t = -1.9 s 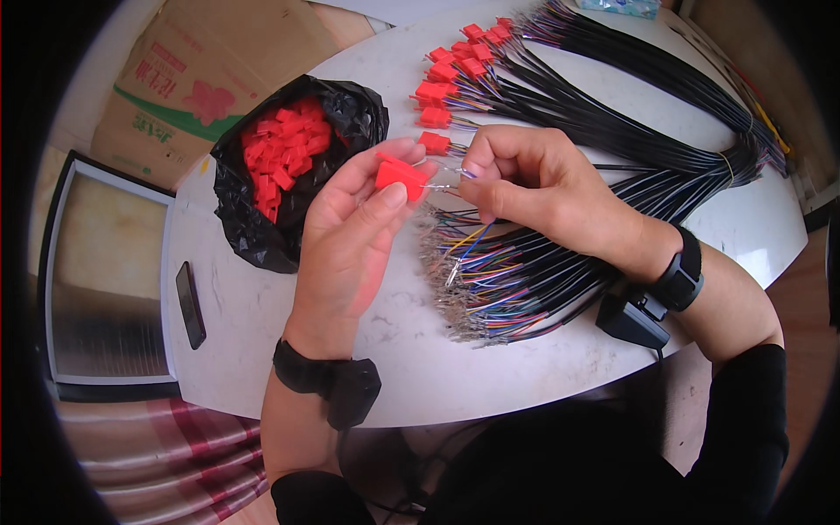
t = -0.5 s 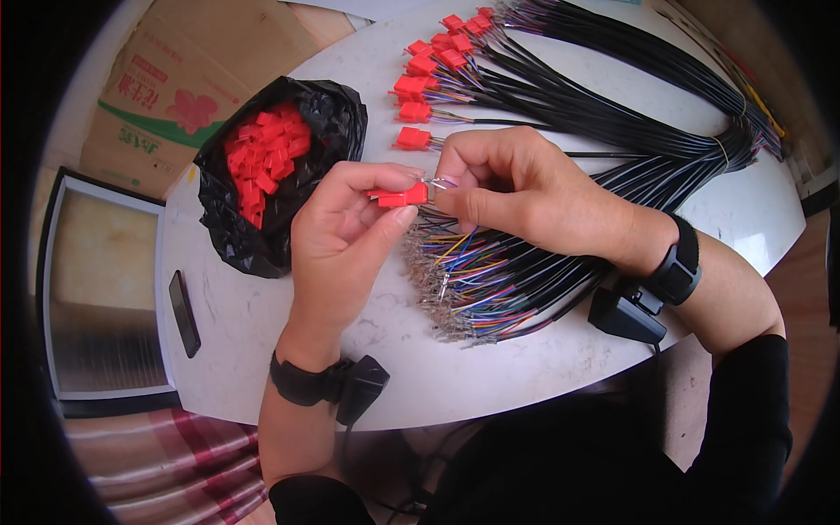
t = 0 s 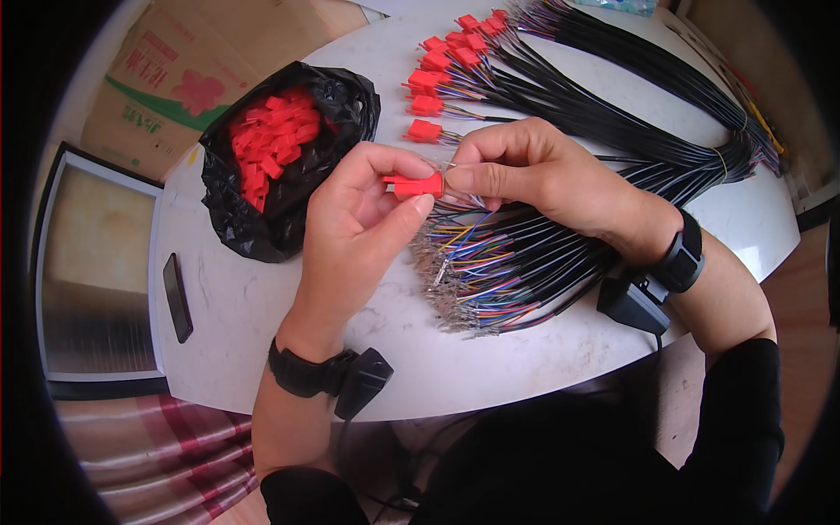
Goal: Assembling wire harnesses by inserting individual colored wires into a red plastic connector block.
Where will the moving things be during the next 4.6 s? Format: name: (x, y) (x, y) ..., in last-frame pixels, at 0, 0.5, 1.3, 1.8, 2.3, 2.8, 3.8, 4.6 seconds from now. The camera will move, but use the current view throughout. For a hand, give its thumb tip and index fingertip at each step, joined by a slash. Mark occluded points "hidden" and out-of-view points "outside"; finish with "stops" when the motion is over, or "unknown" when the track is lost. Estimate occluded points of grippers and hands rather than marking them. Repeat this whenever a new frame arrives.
right hand: (454, 179)/(457, 199) (454, 193)/(451, 204) (475, 187)/(485, 179) (471, 191)/(480, 179) (473, 188)/(485, 179) (470, 187)/(485, 178) (461, 187)/(467, 189) (467, 169)/(458, 166)

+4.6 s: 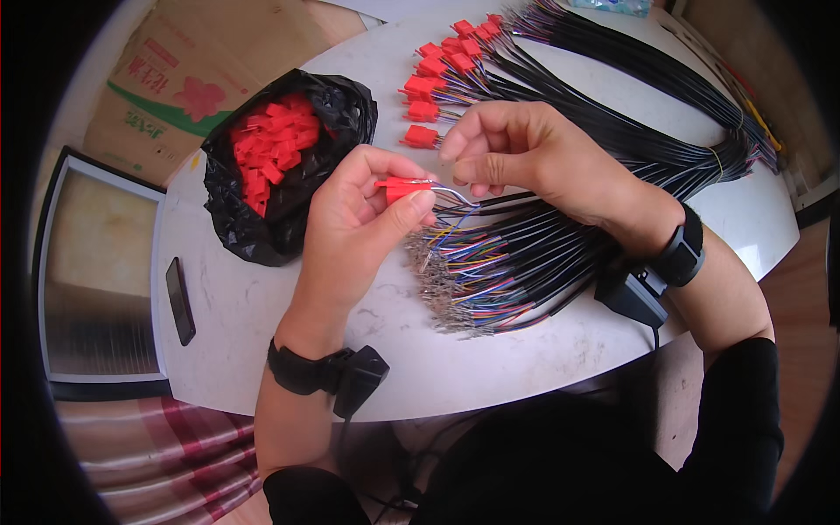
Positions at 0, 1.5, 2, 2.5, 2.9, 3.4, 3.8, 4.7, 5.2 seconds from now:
red plastic connector block: (408, 190) (392, 199) (401, 185) (405, 187) (404, 180) (414, 184) (407, 177) (424, 121) (425, 122)
black cable with colored wires: (480, 203) (477, 211) (477, 198) (475, 201) (468, 201) (477, 214) (470, 206) (482, 180) (483, 180)
left hand: (427, 195)/(415, 174) (426, 197)/(425, 187) (404, 190)/(404, 161) (412, 197)/(409, 152) (415, 191)/(410, 153) (428, 196)/(428, 152) (418, 190)/(417, 147) (418, 207)/(389, 176) (422, 200)/(416, 198)
right hand: (461, 174)/(452, 171) (449, 188)/(450, 191) (461, 170)/(468, 165) (458, 171)/(469, 174) (452, 179)/(462, 179) (450, 185)/(452, 191) (453, 183)/(457, 188) (461, 145)/(463, 151) (460, 146)/(461, 152)

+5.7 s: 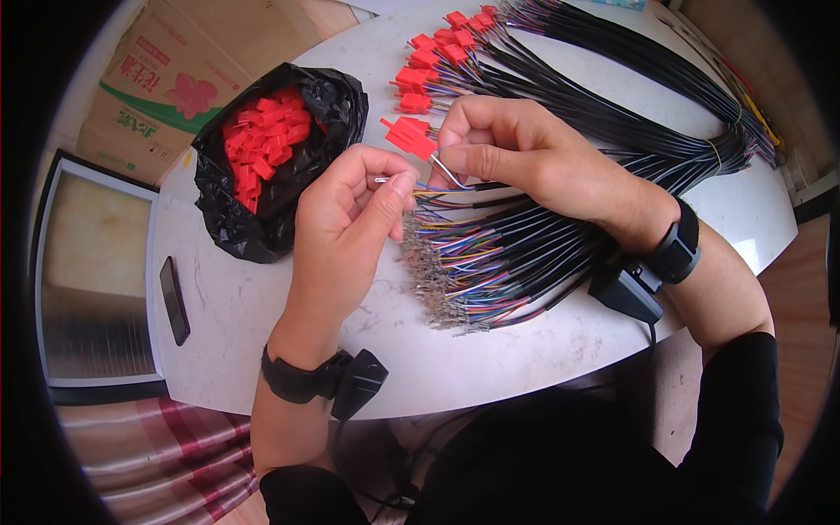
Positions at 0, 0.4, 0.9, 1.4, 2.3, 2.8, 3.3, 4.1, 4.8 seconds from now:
red plastic connector block: (411, 138) (407, 153) (406, 132) (401, 142) (378, 182) (397, 174) (411, 191) stops
black cable with colored wires: (475, 186) (478, 193) (473, 183) (476, 183) (482, 187) (486, 177) (490, 199) (485, 202) (484, 206)
left hand: (407, 179)/(412, 176) (406, 174)/(414, 171) (407, 179)/(412, 174) (404, 177)/(408, 173) (409, 172)/(405, 155) (395, 173)/(389, 160) (405, 174)/(412, 149) (396, 175)/(391, 148) (398, 170)/(394, 155)
right hand: (448, 160)/(451, 168) (455, 167)/(448, 181) (450, 166)/(448, 171) (450, 155)/(450, 172) (444, 167)/(439, 165) (456, 147)/(441, 143) (449, 166)/(435, 168) (448, 159)/(446, 173) (445, 187)/(437, 185)

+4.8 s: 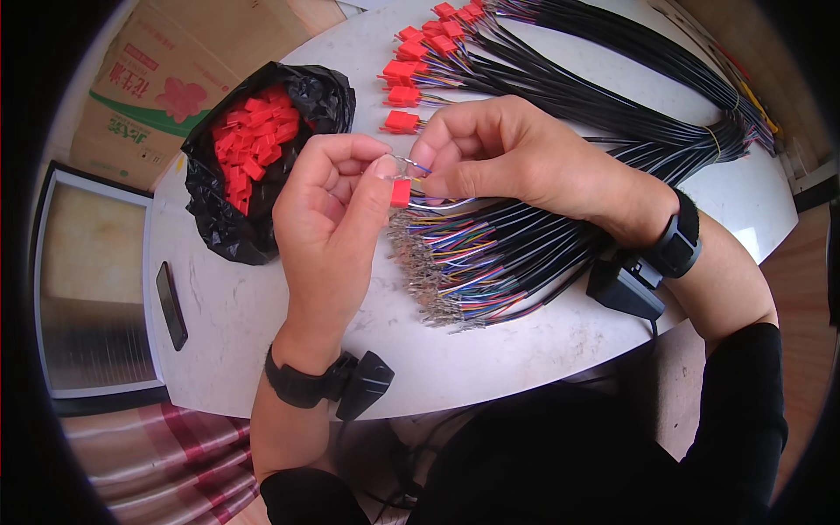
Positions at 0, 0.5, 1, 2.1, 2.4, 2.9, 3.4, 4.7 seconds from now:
red plastic connector block: (398, 193) (403, 206) (394, 204) (392, 195) (385, 173) (391, 175) (389, 187) (397, 200)
black cable with colored wires: (475, 199) (474, 200) (474, 194) (468, 184) (475, 180) (483, 189) (471, 194) (474, 195)
left hand: (385, 166)/(380, 150) (396, 174)/(388, 132) (403, 180)/(413, 153) (389, 164)/(395, 150) (386, 180)/(387, 149) (395, 190)/(392, 144) (409, 179)/(409, 170) (397, 179)/(393, 184)
right hand: (433, 182)/(426, 180) (429, 176)/(435, 182) (437, 166)/(428, 174) (431, 156)/(437, 163) (432, 149)/(443, 158) (438, 154)/(449, 167) (436, 164)/(442, 171) (429, 170)/(436, 182)

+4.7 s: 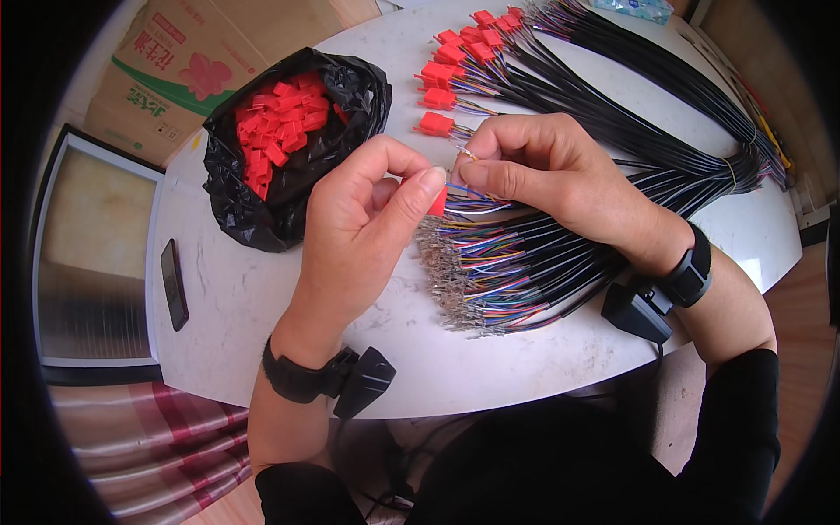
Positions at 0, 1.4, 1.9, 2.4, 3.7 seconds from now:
red plastic connector block: (433, 199) (438, 208) (424, 180) (422, 169) (416, 171)
left hand: (436, 178)/(430, 184) (440, 175)/(445, 166) (443, 205)/(439, 156) (437, 188)/(434, 140) (418, 186)/(419, 144)
right hand: (468, 173)/(472, 187) (479, 176)/(471, 189) (479, 160)/(488, 169) (494, 162)/(493, 149) (507, 172)/(509, 161)

